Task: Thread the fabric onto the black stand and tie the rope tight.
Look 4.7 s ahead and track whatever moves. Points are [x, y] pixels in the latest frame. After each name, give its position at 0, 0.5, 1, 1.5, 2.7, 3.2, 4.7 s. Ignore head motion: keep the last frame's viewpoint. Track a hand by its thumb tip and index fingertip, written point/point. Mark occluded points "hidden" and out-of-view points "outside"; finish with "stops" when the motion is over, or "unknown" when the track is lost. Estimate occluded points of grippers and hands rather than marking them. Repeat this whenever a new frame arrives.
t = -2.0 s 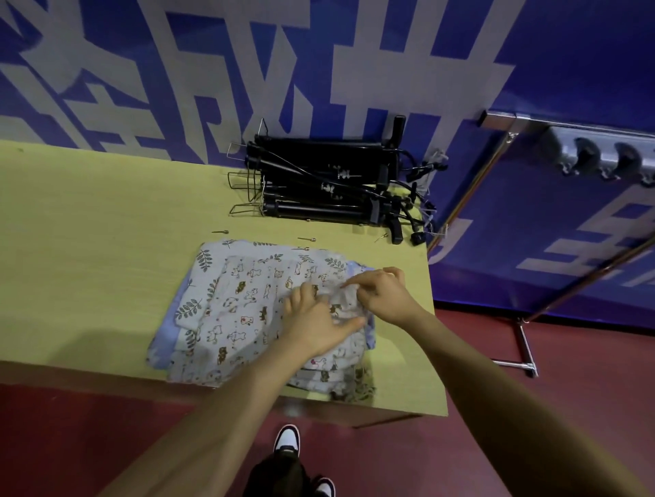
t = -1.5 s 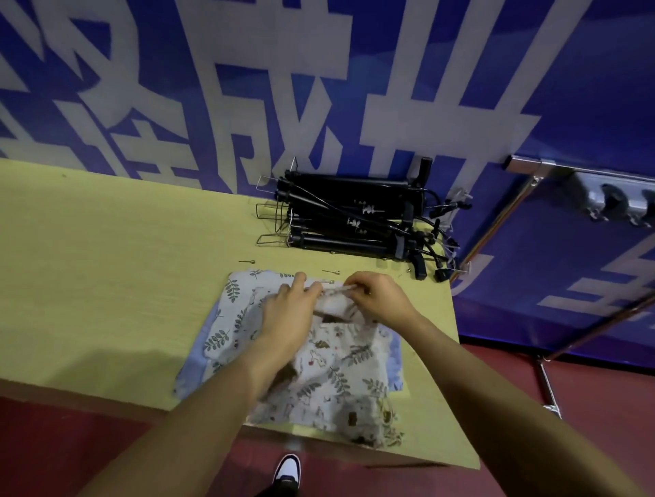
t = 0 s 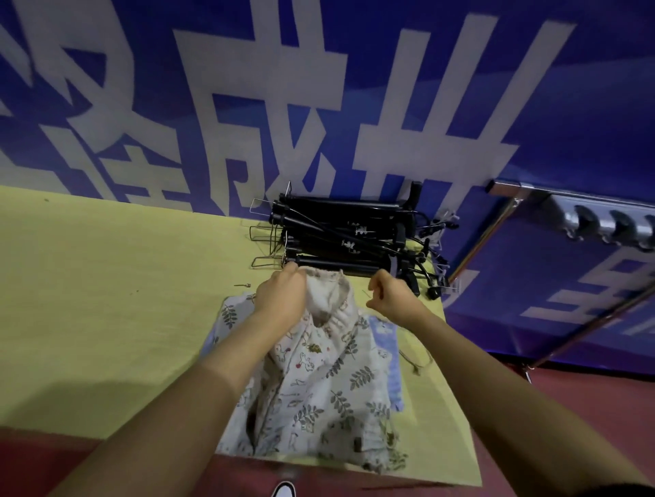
animal-print drawstring bag: [302, 343] [311, 357] [292, 325] [284, 306] [289, 264] [298, 276] [299, 295]
black hand pump stand: [340, 212] [340, 212] [340, 212] [340, 212] [343, 188] [349, 165] [358, 167]
left hand: [286, 292]/[300, 273] [308, 299]/[308, 255] [281, 260]/[279, 224] [273, 245]/[270, 211] [285, 210]/[291, 193] [289, 216]/[296, 192] [324, 216]/[317, 204]
right hand: [370, 301]/[372, 291] [330, 296]/[328, 297] [315, 279]/[318, 284] [312, 234]/[307, 231] [352, 199]/[354, 178] [359, 183]/[366, 160] [355, 200]/[355, 189]

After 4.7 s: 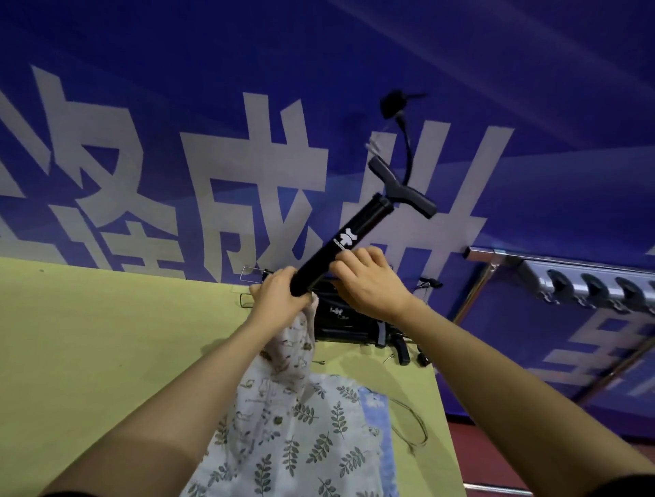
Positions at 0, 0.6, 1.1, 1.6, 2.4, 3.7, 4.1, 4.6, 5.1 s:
animal-print drawstring bag: [281, 374] [269, 368] [281, 361] [296, 362] [291, 351] [295, 339] [294, 349] [356, 327] [537, 368]
black hand pump stand: [338, 246] [268, 234] [270, 266] [281, 271] [294, 269] [293, 269] [299, 274] [388, 272] [579, 317]
left hand: [308, 290]/[301, 279] [274, 294]/[268, 275] [284, 268]/[269, 257] [289, 279]/[267, 274] [281, 268]/[296, 242] [322, 241]/[310, 257] [351, 242]/[312, 270] [388, 198]/[369, 221] [635, 193]/[587, 201]
right hand: [336, 276]/[336, 266] [284, 297]/[299, 290] [311, 261]/[321, 266] [299, 249]/[311, 241] [318, 253]/[301, 236] [333, 144]/[347, 179] [356, 150]/[368, 178] [496, 106]/[522, 149] outside

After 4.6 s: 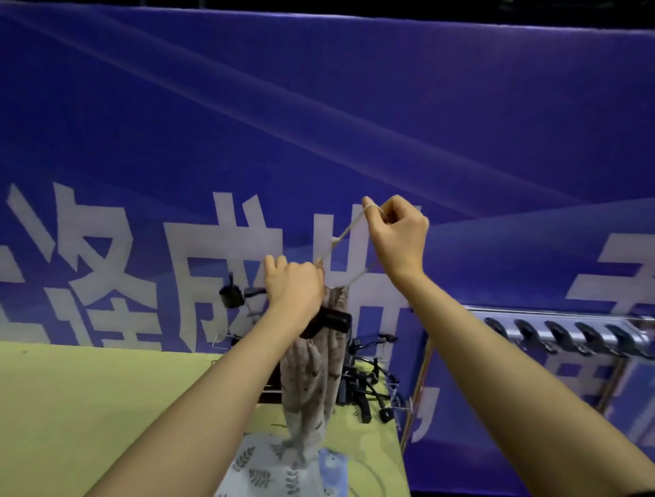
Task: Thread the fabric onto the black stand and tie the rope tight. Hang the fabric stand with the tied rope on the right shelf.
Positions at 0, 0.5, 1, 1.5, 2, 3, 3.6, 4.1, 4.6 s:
animal-print drawstring bag: [310, 379] [486, 408] [481, 442] [463, 416] [485, 443] [447, 425] stops
black hand pump stand: [322, 323] [474, 349] [489, 412] [470, 406] [485, 416] [462, 409] stops
leaf-print drawstring bag: [266, 469] [266, 469] [266, 469] [266, 469] [266, 469] outside [222, 484] [241, 477] [243, 465]
left hand: [312, 263]/[303, 282] [473, 249]/[450, 256] [493, 341]/[498, 348] [475, 349]/[480, 357] [469, 366]/[464, 365] [320, 485]/[304, 467] [291, 459]/[287, 440] [236, 442]/[241, 426] [241, 427]/[255, 404]
right hand: [365, 199]/[381, 226] [527, 227]/[537, 244] [529, 335]/[542, 345] [498, 343]/[499, 351] [505, 362]/[498, 362] [342, 455]/[320, 446] [302, 432]/[299, 439] [299, 413]/[294, 412] [302, 415]/[301, 414]

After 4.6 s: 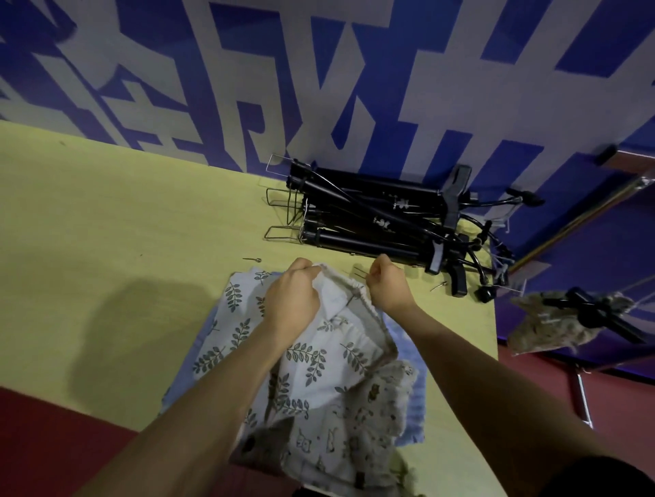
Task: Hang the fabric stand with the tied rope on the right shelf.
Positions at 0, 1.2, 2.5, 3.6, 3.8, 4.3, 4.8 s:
leaf-print drawstring bag: [307, 354] [307, 305] [305, 299] [288, 321] [282, 314] [282, 311] [270, 306]
black hand pump stand: [379, 219] [381, 218] [393, 197] [406, 223] [414, 181] [322, 117] [276, 126]
left hand: [301, 283]/[319, 258] [306, 221]/[313, 196] [315, 247]/[302, 194] [334, 259]/[335, 208] [361, 255]/[343, 205] [320, 219]/[304, 183] [289, 216]/[267, 175]
right hand: [374, 275]/[373, 275] [370, 218]/[378, 195] [397, 226]/[408, 197] [383, 265]/[380, 228] [368, 239]/[358, 204] [352, 221]/[340, 200] [338, 247]/[318, 245]

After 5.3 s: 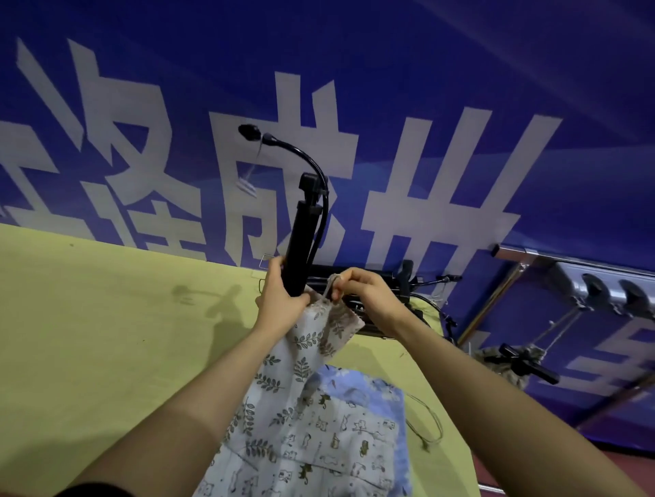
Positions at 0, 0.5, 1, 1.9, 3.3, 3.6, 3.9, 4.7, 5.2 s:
leaf-print drawstring bag: [287, 369] [292, 383] [298, 387] [303, 332] [293, 339] [295, 338] [338, 325] [542, 407] [598, 448]
black hand pump stand: [302, 246] [322, 251] [322, 261] [317, 250] [293, 240] [294, 244] [329, 247] [626, 378] [620, 418]
left hand: [315, 295]/[295, 257] [328, 288]/[306, 262] [324, 268]/[310, 250] [321, 246]/[320, 231] [308, 238]/[312, 213] [309, 243]/[319, 219] [389, 199]/[352, 217] outside outside
right hand: [335, 283]/[336, 290] [317, 253]/[318, 242] [316, 274]/[323, 285] [354, 166]/[354, 187] [399, 130]/[380, 137] [390, 145]/[376, 130] [476, 105]/[461, 92] outside outside

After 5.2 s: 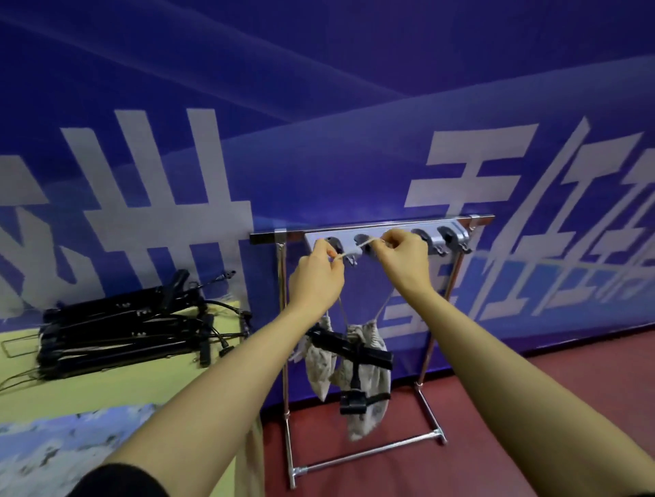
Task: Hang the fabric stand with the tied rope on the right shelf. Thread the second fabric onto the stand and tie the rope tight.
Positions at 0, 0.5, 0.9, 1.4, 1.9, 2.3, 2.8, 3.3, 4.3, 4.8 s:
leaf-print drawstring bag: [363, 384] [347, 338] [340, 350] [344, 355] stops
black hand pump stand: [356, 354] [354, 326] [349, 338] stops
animal-print drawstring bag: [63, 482] [63, 482] [63, 482] [63, 482] [63, 482] [63, 482] outside outside [86, 458] [65, 468]
left hand: [337, 256]/[335, 258] [343, 256]/[340, 259] [340, 266]/[339, 261] [314, 293]/[313, 288] [198, 365]/[196, 360] [101, 445]/[103, 442] [121, 472]/[107, 464] [70, 414]/[93, 398] [67, 396]/[92, 356] [19, 421]/[28, 362]
right hand: [373, 238]/[386, 256] [364, 256]/[366, 264] [361, 271]/[361, 280] [347, 286]/[342, 291] [249, 333]/[242, 338] [158, 434]/[145, 422] [115, 440]/[115, 447] [117, 375]/[116, 378] [151, 361]/[148, 360] [78, 393]/[81, 392]

